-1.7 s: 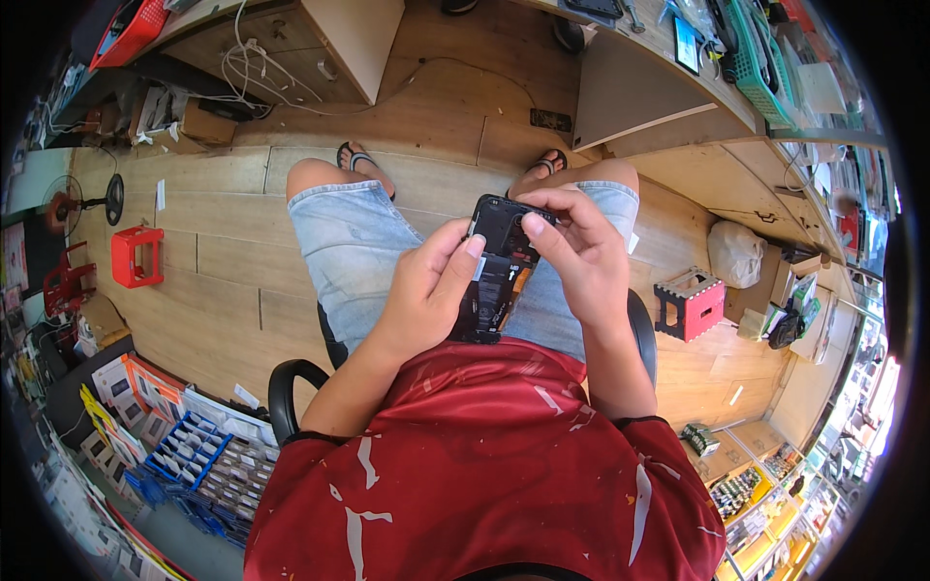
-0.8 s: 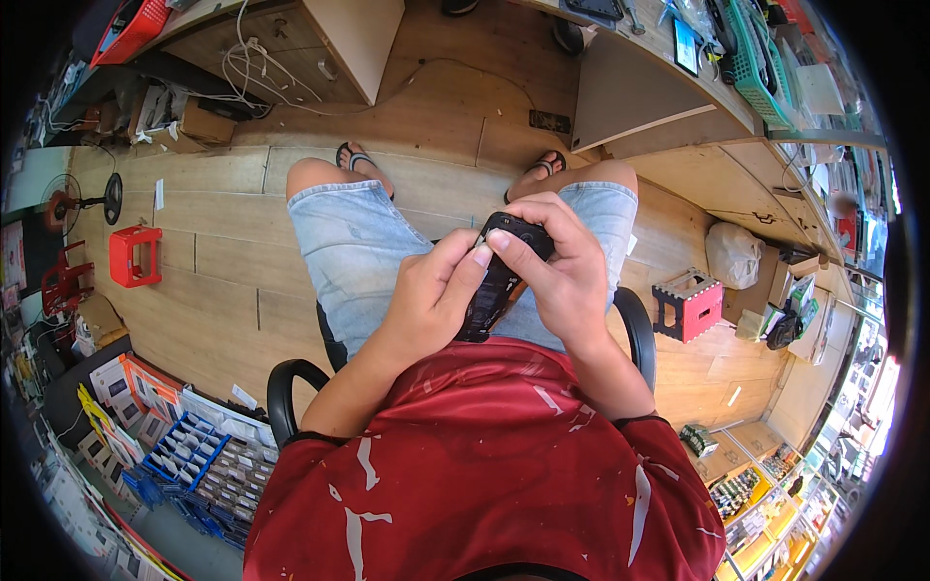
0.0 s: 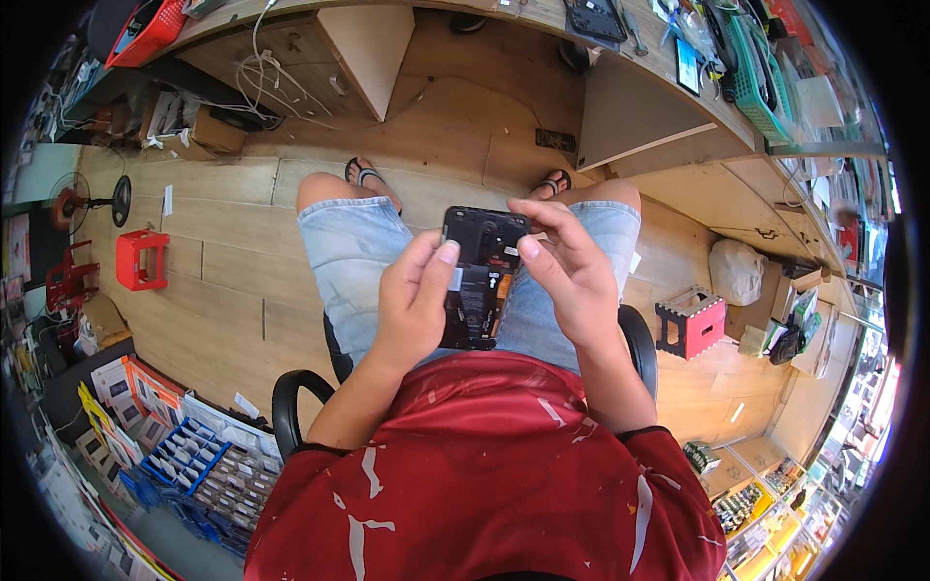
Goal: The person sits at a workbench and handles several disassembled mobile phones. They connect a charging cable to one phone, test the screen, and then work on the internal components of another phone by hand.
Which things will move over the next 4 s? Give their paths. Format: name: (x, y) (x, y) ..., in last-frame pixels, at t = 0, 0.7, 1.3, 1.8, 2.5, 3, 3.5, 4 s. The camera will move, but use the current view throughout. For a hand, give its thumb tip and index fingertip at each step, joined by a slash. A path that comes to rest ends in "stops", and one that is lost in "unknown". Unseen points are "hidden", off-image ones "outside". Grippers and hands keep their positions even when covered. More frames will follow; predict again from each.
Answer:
opened black phone with exposed internals: (478, 279) (469, 280) (465, 280) (455, 276) (427, 268) (426, 266) (426, 266) (436, 264)
dark phone back cover: hidden hidden hidden hidden hidden outside outside (654, 22)
left hand: (451, 246)/(469, 243) (459, 251)/(467, 240) (453, 252)/(456, 240) (439, 247)/(443, 234) (413, 243)/(417, 237) (415, 241)/(419, 235) (416, 242)/(417, 237) (427, 237)/(429, 232)
right hand: (513, 247)/(511, 212) (506, 247)/(507, 232) (491, 258)/(496, 224) (486, 243)/(486, 211) outside outside outside (692, 47)/(693, 58)

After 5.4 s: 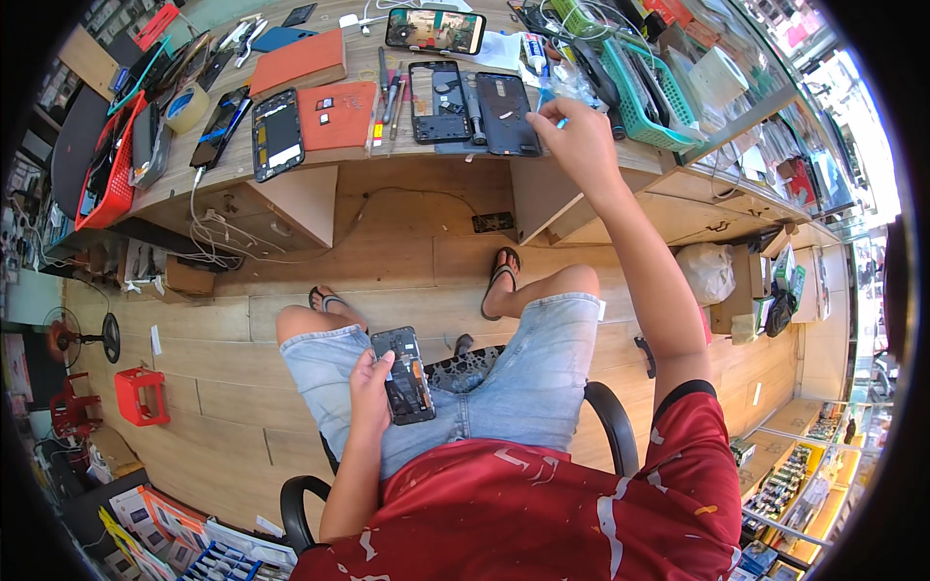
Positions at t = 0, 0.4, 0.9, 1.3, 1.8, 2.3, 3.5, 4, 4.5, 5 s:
opened black phone with exposed internals: (403, 375) (402, 375) (404, 374) (404, 373) (404, 373) (405, 374) (406, 375) (414, 375) (441, 384) (443, 386)
small thin metal bracket: (506, 115) hidden hidden hidden hidden hidden (509, 104) (528, 145) (490, 358) (469, 366)
left hand: (390, 353)/(391, 350) (390, 352)/(393, 348) (391, 352)/(395, 346) (391, 352)/(395, 345) (391, 352)/(393, 348) (391, 352)/(393, 348) (393, 353)/(395, 352) (402, 353)/(405, 348) (430, 355)/(431, 352) (435, 359)/(438, 351)
right hand: (528, 118)/(543, 121) (501, 116)/(520, 113) (506, 108)/(516, 107) (510, 92)/(517, 99) (512, 86)/(511, 96) (512, 83)/(510, 92) (511, 108)/(508, 97) (544, 131)/(536, 123) (510, 361)/(508, 350) (486, 370)/(486, 360)

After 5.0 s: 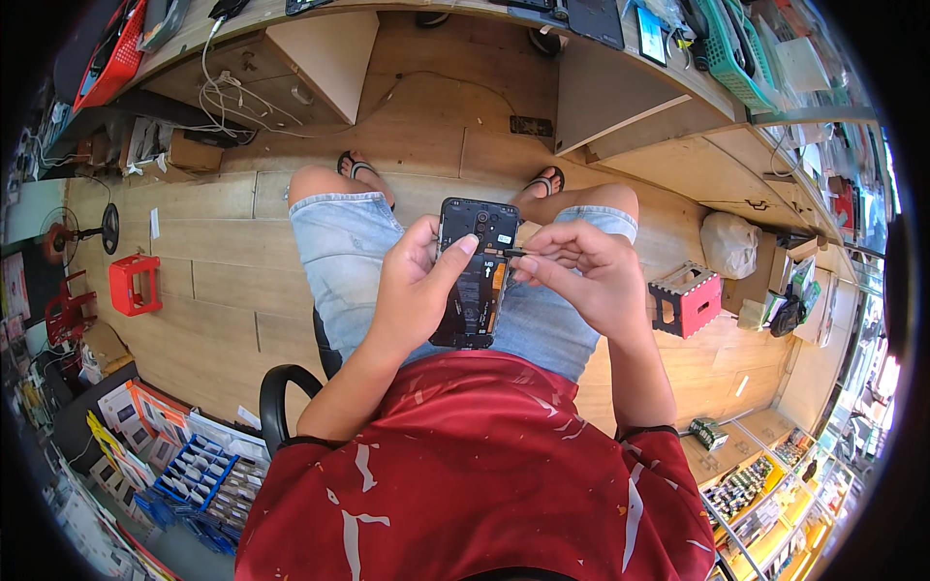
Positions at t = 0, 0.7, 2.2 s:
small thin metal bracket: (510, 253) (490, 250) (492, 261)
right hand: (527, 262)/(528, 250) (506, 264)/(509, 252) (514, 276)/(515, 261)

